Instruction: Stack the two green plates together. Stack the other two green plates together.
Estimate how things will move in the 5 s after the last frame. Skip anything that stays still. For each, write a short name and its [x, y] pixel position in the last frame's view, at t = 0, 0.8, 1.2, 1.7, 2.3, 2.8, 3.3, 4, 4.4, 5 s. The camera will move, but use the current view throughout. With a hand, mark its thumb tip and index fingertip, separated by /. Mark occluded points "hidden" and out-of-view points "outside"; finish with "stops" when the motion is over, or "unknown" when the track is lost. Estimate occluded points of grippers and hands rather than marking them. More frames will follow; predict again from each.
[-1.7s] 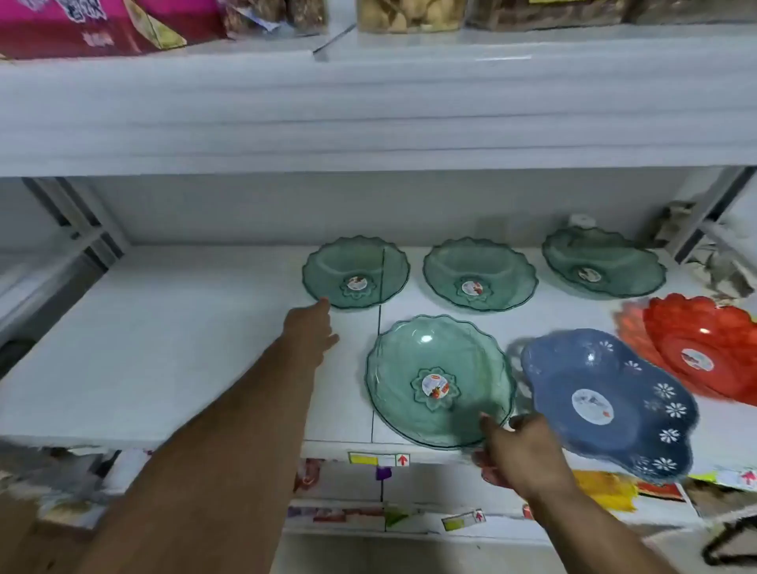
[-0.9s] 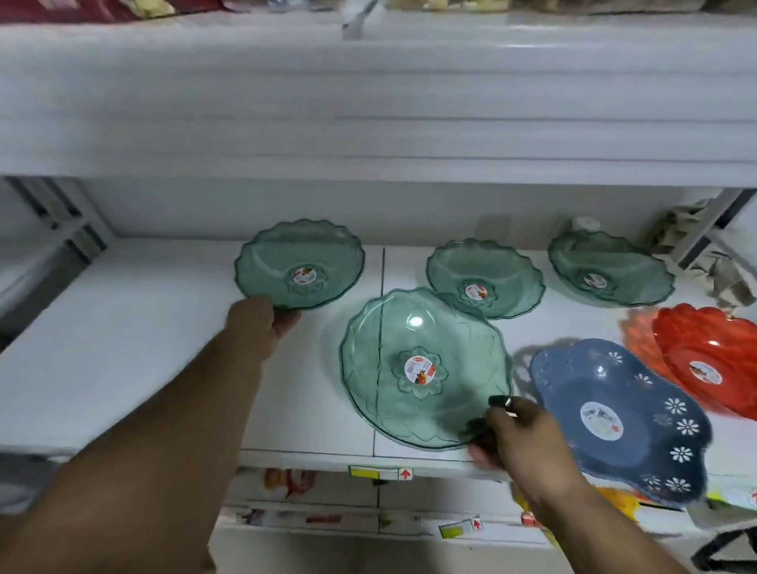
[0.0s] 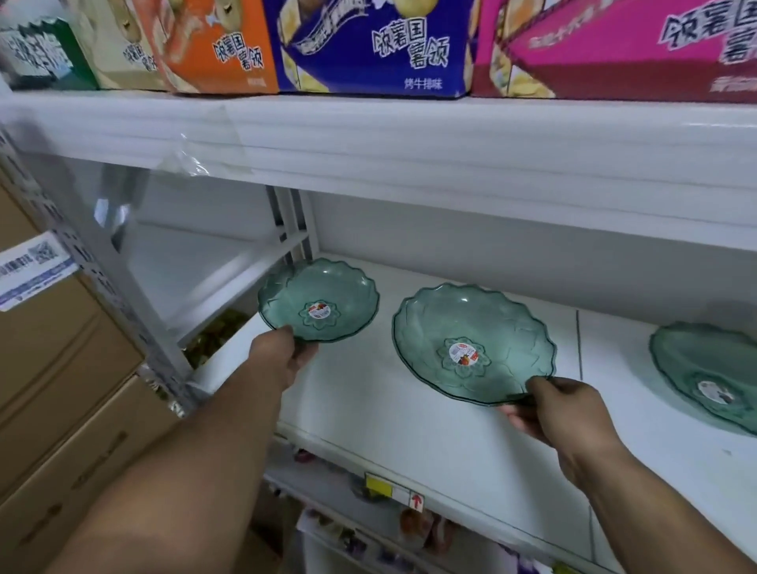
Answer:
green scalloped plastic plate: [319, 301] [326, 279] stops
green scalloped plastic plate: [473, 343] [407, 281] [356, 259] [336, 276] [330, 272] stops
green scalloped plastic plate: [710, 374] [710, 374] [710, 374] [710, 374] [710, 374] [710, 374] [710, 374] [710, 374] [690, 373] [684, 374]
left hand: [294, 329]/[298, 324] [301, 294]/[309, 298] [292, 302]/[290, 304] [287, 316]/[285, 306] [372, 317]/[360, 307] [662, 429]/[607, 377] outside outside outside/[734, 416] outside
right hand: [534, 390]/[517, 391] [425, 302]/[415, 307] [367, 281]/[358, 281] [340, 284]/[341, 283] [454, 309]/[479, 304] outside outside outside outside outside

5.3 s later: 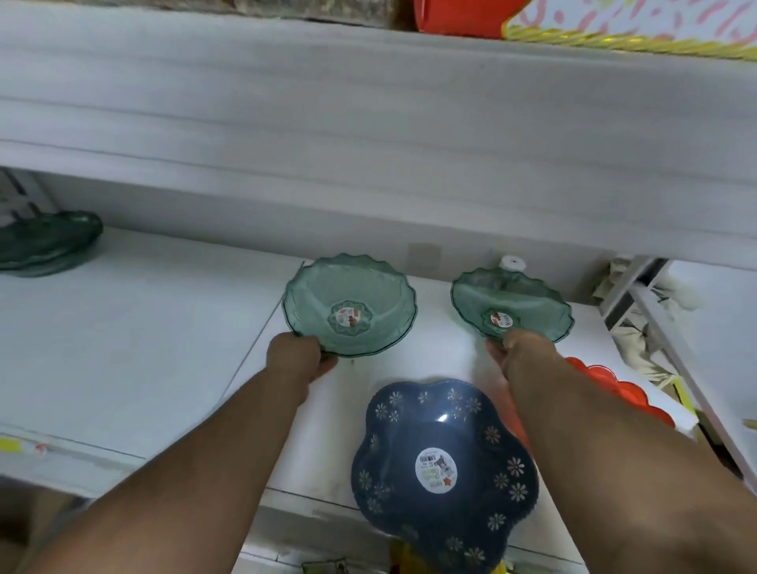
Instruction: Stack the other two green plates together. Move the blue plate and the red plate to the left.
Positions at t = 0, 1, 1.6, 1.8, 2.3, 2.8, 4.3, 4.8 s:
green scalloped plastic plate: [350, 305] [161, 319] [117, 292] [119, 292] [144, 268] [148, 262] stops
green scalloped plastic plate: [511, 307] [363, 322] [288, 302] [283, 298] [258, 285] [224, 263] [147, 258] [147, 258]
left hand: [320, 349]/[326, 337] [65, 373]/[73, 366] [32, 336]/[43, 328] [39, 327]/[45, 321] [72, 292]/[87, 293] [77, 286]/[95, 285] [128, 369]/[147, 329] [197, 471]/[219, 405]
right hand: [499, 334]/[502, 330] [337, 378]/[345, 373] [257, 346]/[252, 343] [244, 337]/[244, 334] [206, 319]/[210, 321] [174, 295]/[171, 297] [198, 391]/[250, 351] [305, 502]/[367, 447]

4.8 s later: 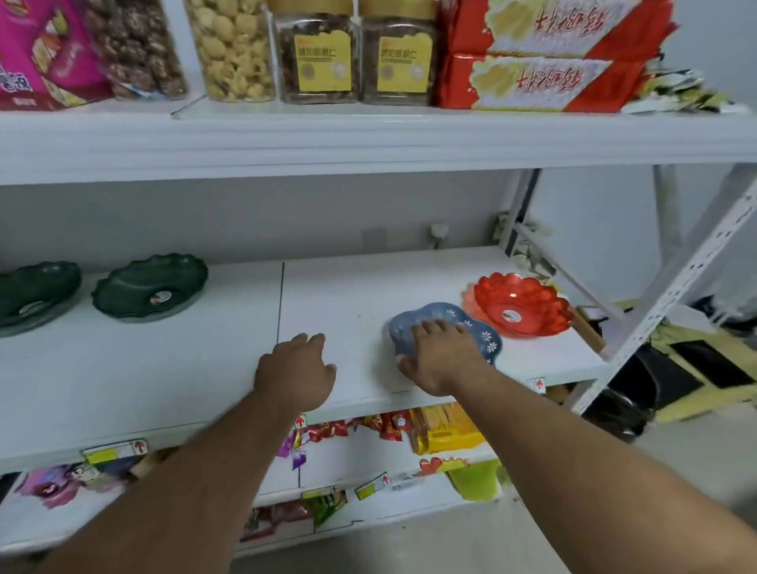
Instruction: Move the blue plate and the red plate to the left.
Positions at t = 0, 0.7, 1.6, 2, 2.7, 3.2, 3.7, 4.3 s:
blue flower-patterned plate: [445, 331] [445, 331] [435, 353] [400, 352] [89, 477] outside outside outside
red scalloped plate: [520, 304] [520, 304] [523, 305] [506, 306] [328, 362] [209, 372] [150, 366] [137, 374]
left hand: [332, 361]/[320, 332] [449, 384]/[431, 361] [471, 375]/[462, 375] [434, 391]/[427, 382] outside/[72, 571] outside outside outside
right hand: [400, 356]/[416, 328] [525, 360]/[532, 332] [554, 335]/[549, 335] [532, 331]/[531, 337] [363, 392]/[361, 408] [228, 400]/[227, 417] [153, 384]/[150, 398] [143, 393]/[135, 402]

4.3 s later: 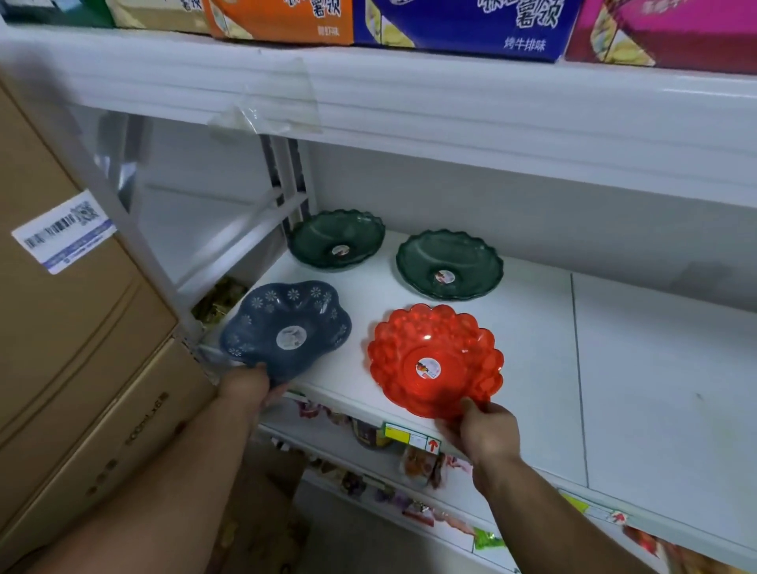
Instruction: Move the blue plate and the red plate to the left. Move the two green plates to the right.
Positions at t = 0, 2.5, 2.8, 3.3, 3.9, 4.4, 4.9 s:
green scalloped plastic plate: [337, 240] [382, 235] [449, 250] [579, 285] [725, 330] [736, 344] [733, 336]
green scalloped plastic plate: [337, 237] [383, 232] [449, 247] [580, 281] [726, 326] [738, 340] [735, 333]
green scalloped plastic plate: [450, 266] [558, 269] [696, 312] outside outside outside outside
green scalloped plastic plate: [450, 263] [559, 266] [697, 307] outside outside outside outside
blue flower-patterned plate: [286, 330] [343, 324] stops
left hand: [267, 371]/[270, 359] [370, 243]/[366, 243] [449, 278]/[441, 275] [602, 316]/[584, 307] outside outside outside
right hand: [465, 401]/[455, 406] [587, 302]/[591, 302] [730, 354]/[724, 361] outside outside outside outside

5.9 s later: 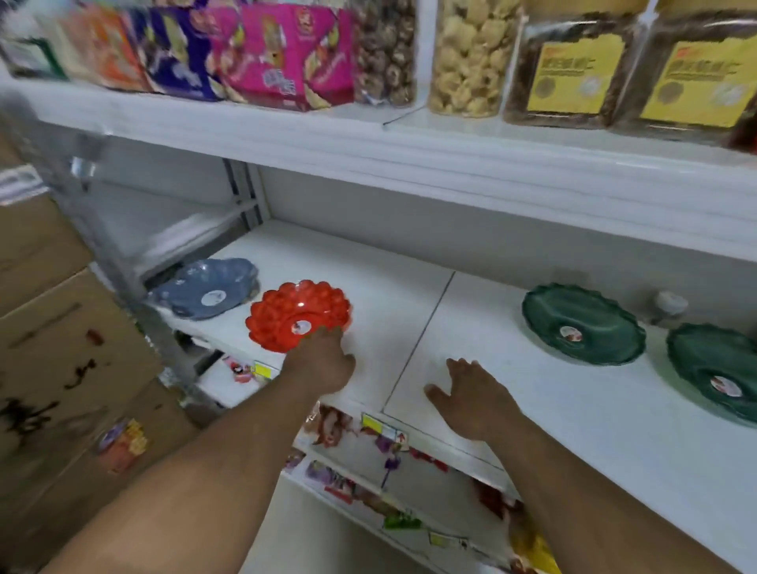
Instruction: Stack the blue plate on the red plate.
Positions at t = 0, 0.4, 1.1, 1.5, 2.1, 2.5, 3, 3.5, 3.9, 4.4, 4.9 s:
blue flower-patterned plate: [206, 289] [206, 289] [202, 284] [208, 291] [247, 261] [284, 314] [289, 316] [310, 301] [362, 330] [446, 387] [545, 442]
red scalloped plate: [298, 316] [298, 316] [298, 316] [305, 327] [309, 329] [308, 333] [308, 332] [328, 315] [378, 344] [457, 397] [548, 447]
left hand: [352, 356]/[338, 330] [237, 326]/[222, 312] [173, 283]/[168, 280] [169, 281]/[166, 284] [195, 269]/[201, 266] [234, 301]/[243, 306] [251, 307]/[257, 307] [270, 287]/[276, 285] [314, 309]/[326, 311] [382, 356]/[398, 360] [472, 403]/[486, 407]
right hand: [428, 381]/[451, 354] [313, 341]/[338, 317] [284, 301]/[311, 284] [322, 313]/[332, 319] [333, 330]/[324, 338] [340, 322]/[331, 332] [331, 324]/[330, 330] [355, 313]/[358, 315] [419, 348]/[417, 352] [528, 420]/[520, 428] [659, 491]/[646, 501]

